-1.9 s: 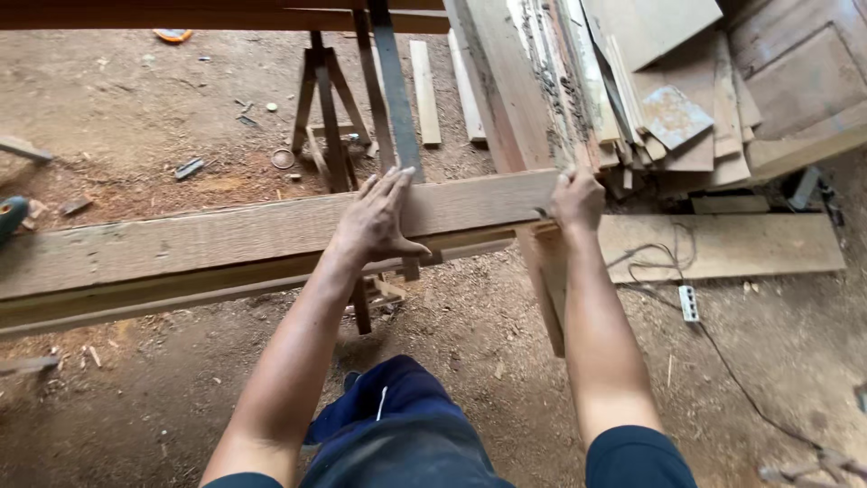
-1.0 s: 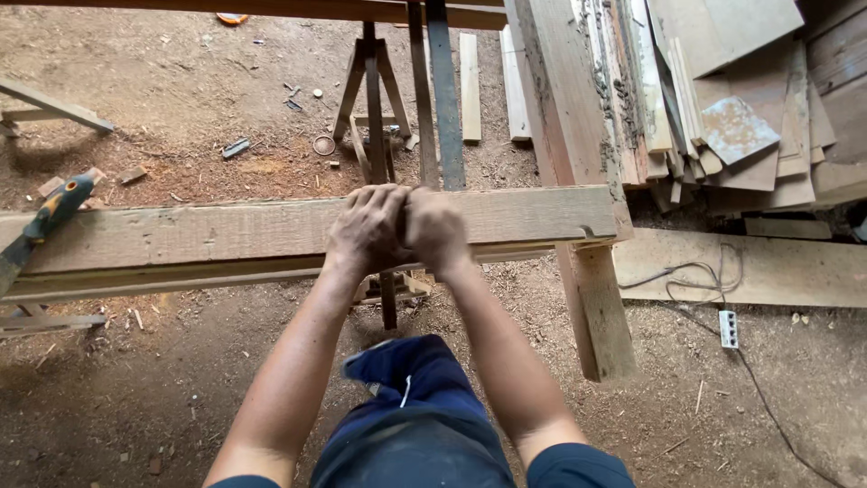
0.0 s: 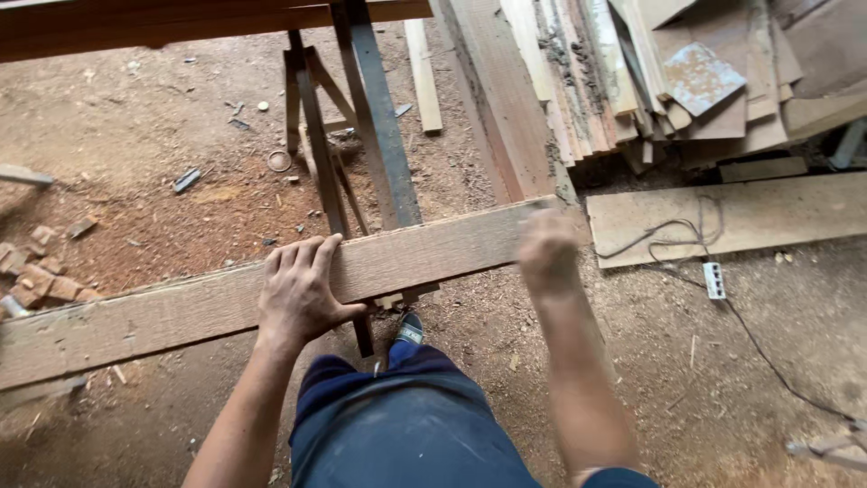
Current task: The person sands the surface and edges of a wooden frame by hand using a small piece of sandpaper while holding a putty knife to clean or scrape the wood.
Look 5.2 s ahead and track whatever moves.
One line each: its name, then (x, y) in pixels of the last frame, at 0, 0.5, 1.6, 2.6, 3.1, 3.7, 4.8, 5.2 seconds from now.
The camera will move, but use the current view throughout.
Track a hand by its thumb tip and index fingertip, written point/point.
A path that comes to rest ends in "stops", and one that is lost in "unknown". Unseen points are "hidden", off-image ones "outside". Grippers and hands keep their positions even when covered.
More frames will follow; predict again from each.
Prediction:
small folded piece of sandpaper: (539, 207) (572, 189) hidden (327, 283) (431, 259) (546, 233) (257, 314) (145, 346)
left hand: (367, 312)/(331, 232) (304, 346)/(248, 248) (277, 345)/(228, 264) (281, 338)/(231, 260) (279, 345)/(234, 266) (148, 403)/(60, 320) (116, 402)/(63, 319) (111, 403)/(63, 320)
right hand: (533, 212)/(525, 225) (567, 192)/(566, 204) (475, 230)/(472, 246) (336, 298)/(342, 309) (362, 253)/(368, 258) (541, 230)/(541, 235) (180, 321)/(194, 335) (145, 354)/(164, 366)

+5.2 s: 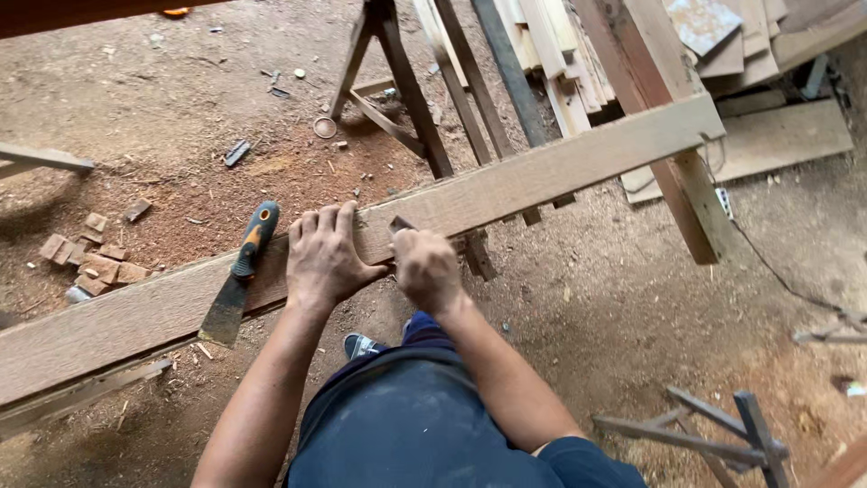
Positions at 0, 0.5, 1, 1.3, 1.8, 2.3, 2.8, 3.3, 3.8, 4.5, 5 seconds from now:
putty knife with teal and orange handle: (241, 270) (241, 270) (241, 270) (241, 270) (241, 270) (241, 270) (241, 270) (241, 270) (274, 234) (271, 244) (265, 225)
small folded piece of sandpaper: (401, 226) (389, 219) (380, 218) (531, 164) (532, 163) (439, 211) (429, 201) (504, 196) (406, 202) (347, 219) (309, 230)
left hand: (393, 271)/(345, 199) (382, 278)/(334, 186) (380, 263)/(347, 207) (384, 273)/(343, 212) (387, 262)/(342, 210) (395, 266)/(345, 208) (393, 266)/(345, 211) (392, 265)/(345, 208) (302, 234)/(271, 223) (297, 234)/(274, 261) (280, 226)/(258, 233)
right hand: (410, 230)/(410, 248) (408, 215)/(407, 221) (396, 211)/(402, 208) (510, 159)/(511, 166) (521, 160)/(512, 175) (443, 217)/(443, 230) (432, 214)/(433, 208) (505, 199)/(506, 209) (405, 214)/(401, 224) (406, 231)/(401, 234) (310, 248)/(312, 249)

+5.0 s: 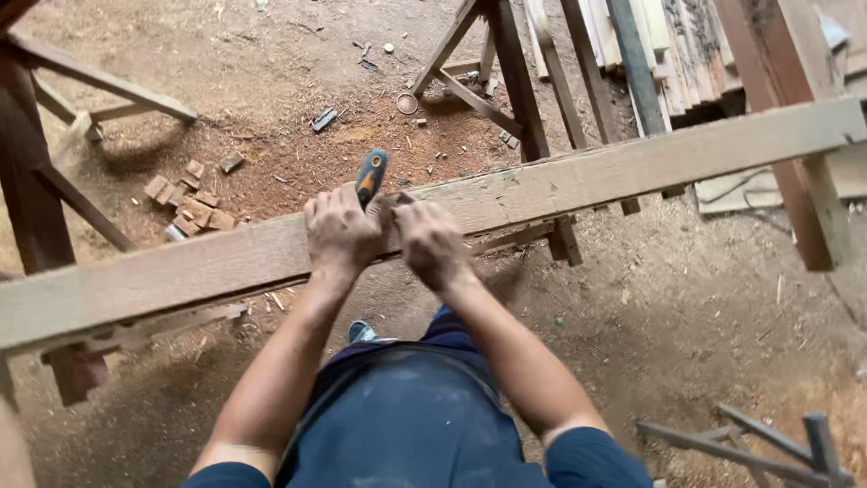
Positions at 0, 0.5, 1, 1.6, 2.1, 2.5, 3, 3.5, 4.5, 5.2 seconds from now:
putty knife with teal and orange handle: (363, 194) (347, 179) (406, 177) (625, 130) (658, 107) (785, 69) (846, 80) (819, 86) outside (786, 59)
small folded piece of sandpaper: (402, 202) (405, 219) hidden hidden (793, 148) (768, 134) (803, 137) (826, 125) (778, 120) (788, 125)
left hand: (378, 196)/(353, 202) (376, 193)/(353, 195) (367, 206)/(345, 217) (484, 213)/(465, 182) (516, 211)/(501, 175) (577, 182)/(568, 144) (631, 165)/(618, 133) (623, 169)/(604, 137) (663, 141)/(680, 89) (598, 125)/(564, 111)
right hand: (403, 220)/(402, 221) (403, 222)/(402, 228) (468, 186)/(464, 198) (665, 137)/(652, 146) (750, 143)/(733, 154) (767, 131)/(760, 142) (781, 142)/(760, 141) (823, 127)/(806, 138) (777, 123)/(770, 129) (783, 130)/(780, 134)

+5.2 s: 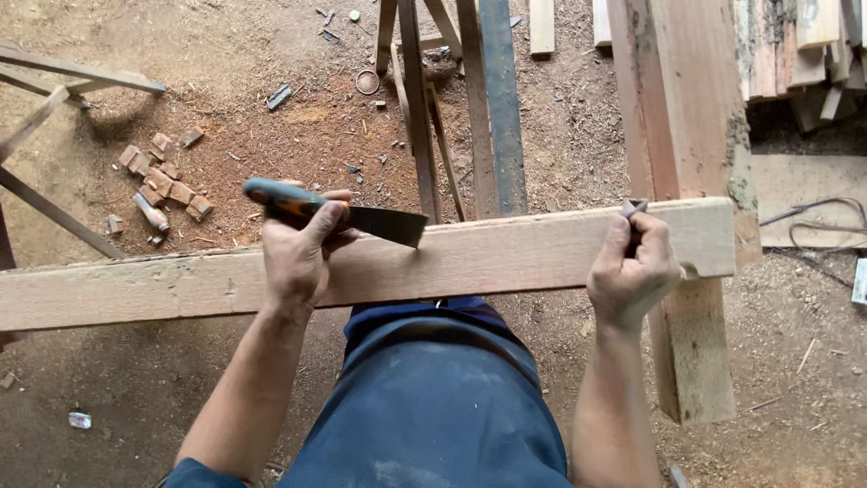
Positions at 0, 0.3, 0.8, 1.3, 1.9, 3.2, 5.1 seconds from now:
putty knife with teal and orange handle: (336, 214) (362, 182) (476, 139) (667, 145) (652, 148) (487, 134) (76, 154)
small folded piece of sandpaper: (633, 210) (624, 203) (671, 269) (647, 241) (652, 246) (663, 247) hidden
left hand: (330, 206)/(304, 185) (357, 170)/(353, 154) (488, 131)/(480, 123) (680, 123)/(675, 108) (665, 128)/(652, 120) (483, 137)/(489, 118) (130, 173)/(115, 165)
right hand: (623, 216)/(624, 219) (619, 203)/(618, 210) (691, 279)/(694, 276) (642, 255)/(642, 251) (650, 262)/(645, 262) (657, 265)/(660, 260) (650, 230)/(659, 230)

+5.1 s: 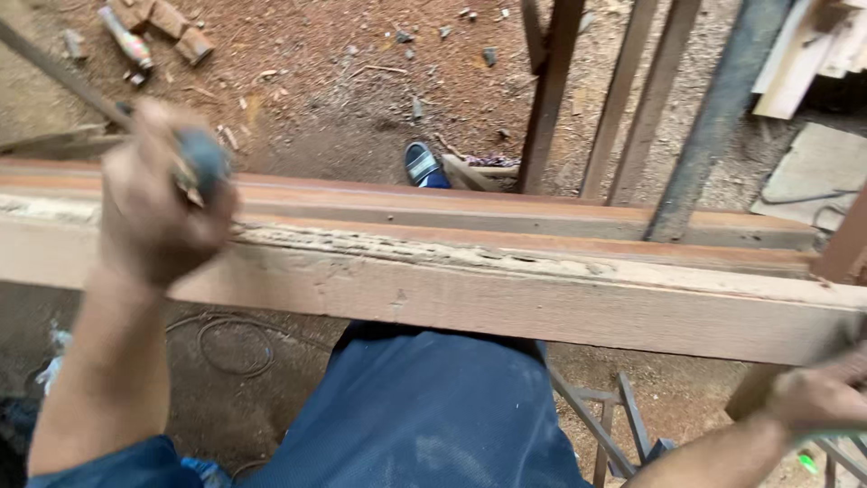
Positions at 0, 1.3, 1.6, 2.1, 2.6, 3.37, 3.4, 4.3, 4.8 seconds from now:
putty knife with teal and orange handle: (149, 133) (251, 250) (246, 246) (433, 275) (594, 308) (600, 308) (598, 308) (589, 313) (599, 318)
small folded piece of sandpaper: hidden (465, 286) (366, 297) outside outside (855, 297) (838, 295) outside (857, 295)
left hand: (230, 163)/(208, 152) (280, 217)/(257, 228) (274, 218)/(246, 217) (457, 259)/(437, 256) (624, 282)/(599, 283) (636, 279)/(601, 283) (634, 279)/(601, 282) (626, 290)/(595, 289) (625, 296)/(607, 293)
right hand: (862, 344)/(865, 338) (487, 298)/(458, 273) (406, 319)/(396, 301) outside outside outside outside outside (846, 305)/(860, 295)

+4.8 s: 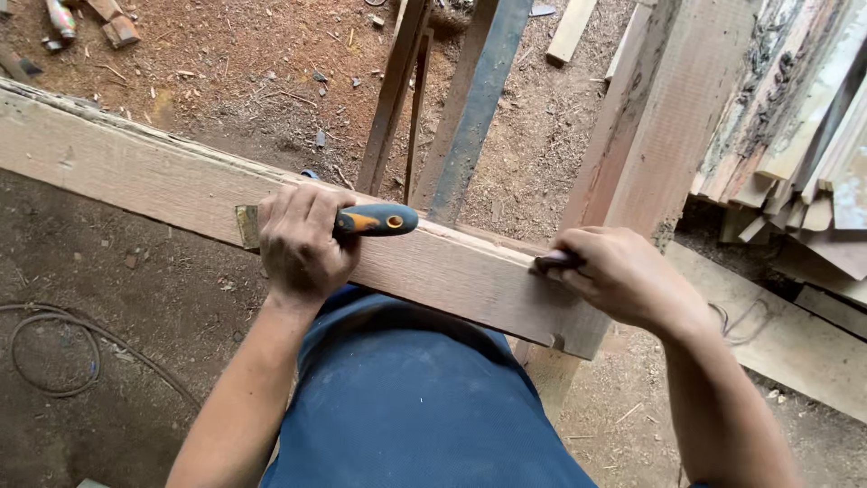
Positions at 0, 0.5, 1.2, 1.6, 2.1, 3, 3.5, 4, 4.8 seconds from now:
putty knife with teal and orange handle: (331, 222) (330, 228) (320, 220) (320, 216) (311, 227) (146, 177) (90, 143) (82, 155) (68, 147)
small folded piece of sandpaper: (553, 262) (543, 256) (478, 233) (614, 272) (398, 199) (333, 190) (214, 145) (276, 160) (295, 171)
left hand: (356, 205)/(344, 202) (358, 203)/(340, 213) (347, 190)/(333, 209) (358, 189)/(335, 206) (343, 197)/(323, 210) (136, 142)/(141, 180) (87, 111)/(102, 152) (82, 113)/(93, 156) (60, 104)/(86, 147)
right hand: (543, 268)/(557, 265) (540, 261)/(555, 263) (492, 237)/(508, 235) (601, 273)/(619, 276) (403, 211)/(422, 205) (326, 196)/(344, 192) (218, 147)/(231, 145) (273, 163)/(271, 157) (294, 174)/(302, 165)

